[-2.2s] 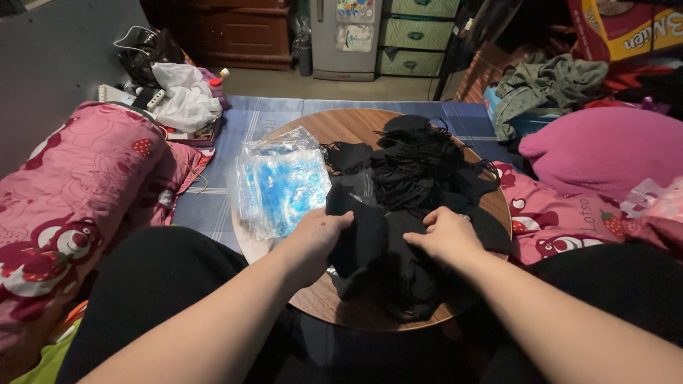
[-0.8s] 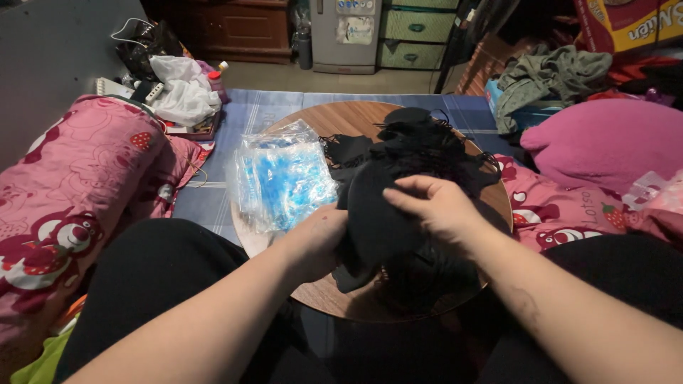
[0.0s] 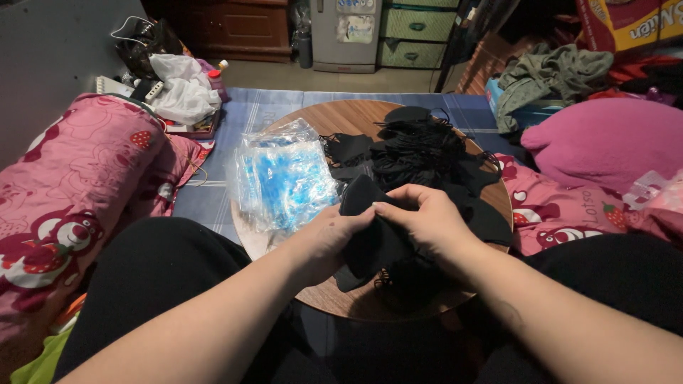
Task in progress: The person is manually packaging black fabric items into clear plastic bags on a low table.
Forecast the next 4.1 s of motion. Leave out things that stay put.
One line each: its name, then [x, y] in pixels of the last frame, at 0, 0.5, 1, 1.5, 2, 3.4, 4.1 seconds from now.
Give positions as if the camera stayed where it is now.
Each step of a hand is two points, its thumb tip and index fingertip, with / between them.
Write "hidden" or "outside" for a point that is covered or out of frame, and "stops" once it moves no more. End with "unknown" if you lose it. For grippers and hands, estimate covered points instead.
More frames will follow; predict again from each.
stack of black face masks: [371, 226] [369, 225] [350, 215] [351, 214] [345, 217] [372, 229] [372, 230]
black face mask: hidden hidden [408, 241] [409, 241] [402, 217] hidden hidden
left hand: [393, 200]/[382, 209] [381, 198]/[377, 208] [347, 193]/[346, 201] [345, 196]/[343, 204] [336, 200]/[338, 204] [399, 205]/[388, 214] [390, 207]/[384, 218]
right hand: [373, 210]/[379, 201] [386, 199]/[392, 198] [411, 231]/[435, 216] [408, 236]/[431, 219] [410, 207]/[424, 199] [377, 212]/[384, 203] [376, 212]/[387, 208]

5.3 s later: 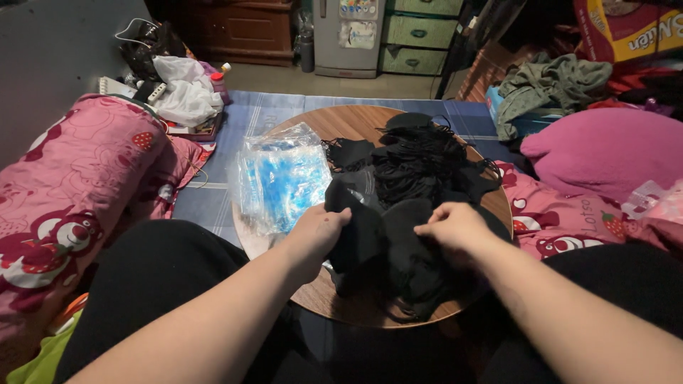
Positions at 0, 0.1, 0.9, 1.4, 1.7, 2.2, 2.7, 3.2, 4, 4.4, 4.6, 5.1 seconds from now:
stack of black face masks: [354, 228] [348, 235] [366, 233] [374, 234] [373, 234] [364, 226] [357, 223] [349, 229] [366, 232] [374, 234] stops
black face mask: [410, 238] [405, 230] [382, 230] hidden hidden hidden hidden hidden hidden hidden hidden hidden
black face mask: hidden hidden hidden hidden hidden [419, 252] [417, 249] [409, 225] [382, 228] hidden hidden hidden
left hand: [348, 210]/[348, 216] [341, 214]/[342, 219] [385, 203]/[387, 221] [400, 201]/[389, 217] [393, 210]/[384, 220] [376, 200]/[370, 211] [359, 199]/[354, 209] [342, 208]/[341, 214] [382, 190]/[387, 216] [391, 203]/[383, 219] [393, 207]/[383, 218] [398, 203]/[387, 218]
right hand: [416, 232]/[430, 226] [419, 223]/[431, 217] [382, 215]/[387, 202] [384, 215]/[389, 204] [382, 216]/[388, 206] [422, 215]/[429, 211] [421, 241]/[438, 234] [420, 211]/[435, 205] [377, 213]/[383, 200] [376, 217]/[381, 205] stops

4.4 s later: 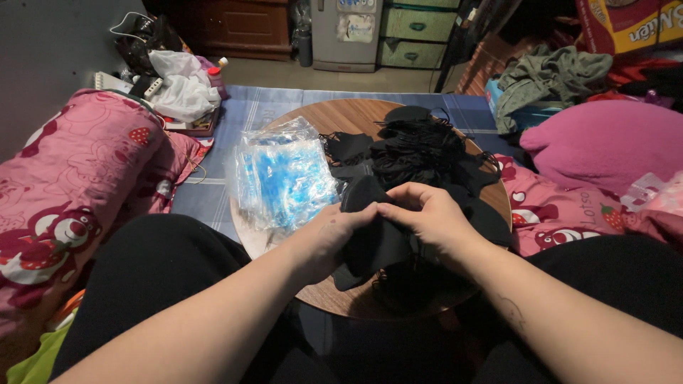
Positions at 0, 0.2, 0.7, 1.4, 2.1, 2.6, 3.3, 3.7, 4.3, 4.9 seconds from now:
stack of black face masks: [372, 228] [373, 228] [376, 229] [350, 211] [351, 214] [353, 215] [372, 229] [374, 230] [376, 228] [339, 191]
black face mask: hidden hidden hidden [416, 245] [415, 238] [410, 194] [382, 225] hidden hidden hidden
left hand: [390, 196]/[382, 212] [392, 200]/[382, 212] [396, 196]/[386, 211] [353, 180]/[347, 195] [349, 190]/[345, 204] [354, 191]/[349, 206] [377, 164]/[386, 212] [399, 214]/[390, 217] [394, 212]/[387, 215] [349, 170]/[340, 179]
right hand: [375, 211]/[380, 198] [379, 211]/[385, 199] [376, 207]/[382, 202] [425, 225]/[444, 218] [416, 228]/[435, 215] [419, 169]/[428, 159] [379, 204]/[388, 196] [380, 205]/[388, 200] [370, 206]/[380, 207] [410, 199]/[417, 201]

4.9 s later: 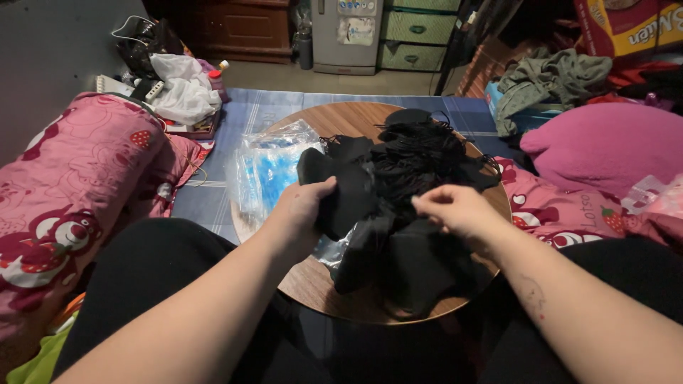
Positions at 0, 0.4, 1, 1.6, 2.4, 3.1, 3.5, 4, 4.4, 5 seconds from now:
stack of black face masks: [339, 194] [338, 202] [340, 204] [342, 205] [344, 218] [363, 227] [351, 214] [368, 228] [381, 232] [385, 236]
black face mask: [418, 261] [414, 261] [413, 260] [413, 260] [412, 261] [404, 231] [398, 201] [391, 225] hidden hidden
left hand: [350, 174]/[341, 182] [345, 178]/[333, 187] [349, 181]/[336, 190] [348, 184]/[339, 192] [345, 202]/[341, 206] [390, 213]/[380, 215] [379, 182]/[375, 195] [388, 182]/[394, 215] [402, 188]/[396, 213] [408, 226]/[399, 224]
right hand: [410, 202]/[418, 204] [421, 263]/[430, 238] [422, 258]/[426, 237] [424, 257]/[426, 236] [416, 240]/[419, 230] [401, 213]/[409, 193] [422, 176]/[422, 174] [388, 198]/[393, 187] [385, 203]/[391, 193] [380, 206]/[385, 203]

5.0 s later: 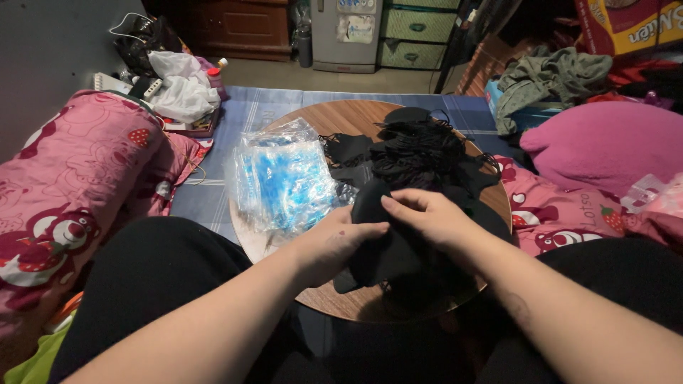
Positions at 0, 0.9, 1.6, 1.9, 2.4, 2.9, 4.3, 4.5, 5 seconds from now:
stack of black face masks: [383, 235] [385, 233] [383, 240] [384, 241] [383, 241] [382, 247] [368, 245] [373, 252] [379, 246]
clear plastic bag: hidden [310, 209] [312, 214] [310, 218] [311, 218] [329, 206] [364, 213] [369, 213] [370, 204]
left hand: [406, 225]/[397, 223] [302, 207]/[291, 195] [271, 205]/[264, 202] [268, 220]/[267, 223] [264, 213]/[268, 216] [293, 194]/[292, 192] [352, 185]/[350, 190] [357, 186]/[360, 194] [366, 218]/[362, 189]
right hand: [379, 204]/[383, 202] [397, 221]/[398, 213] [396, 226]/[398, 220] [394, 227]/[396, 221] [394, 228]/[395, 221] [388, 235]/[390, 230] [376, 241]/[370, 213] [381, 244]/[368, 188] [384, 237]/[377, 179]

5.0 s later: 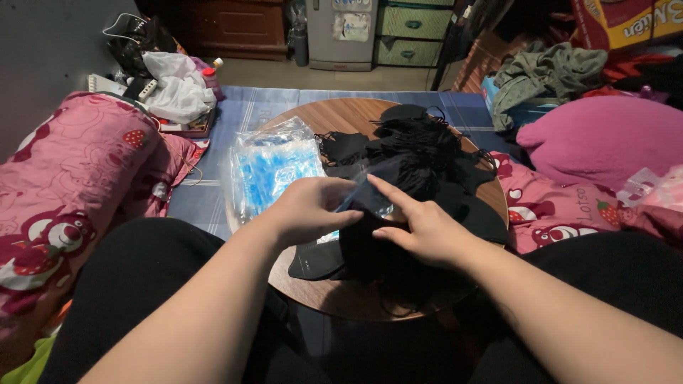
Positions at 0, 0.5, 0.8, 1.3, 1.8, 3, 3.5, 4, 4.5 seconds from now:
stack of black face masks: [374, 243] [373, 243] [375, 245] [374, 249] [372, 245] [389, 224] [397, 216] [393, 219] [398, 218]
clear plastic bag: [364, 202] [364, 201] [365, 203] [371, 205] [372, 212] [371, 219] [371, 211] [373, 212] [378, 215]
left hand: [360, 215]/[356, 186] [345, 187]/[352, 182] [350, 193]/[353, 194] [353, 196]/[354, 202] [360, 187]/[362, 195] [368, 187]/[377, 182] [371, 188]/[377, 179] [369, 178]/[377, 175] [379, 185]/[382, 179]
right hand: [379, 234]/[371, 176] [379, 238]/[366, 179] [379, 240]/[365, 186] [380, 242]/[367, 188] [378, 242]/[373, 205] [393, 197]/[383, 207] [400, 188]/[393, 200] [396, 199]/[388, 206] [398, 189]/[387, 198]

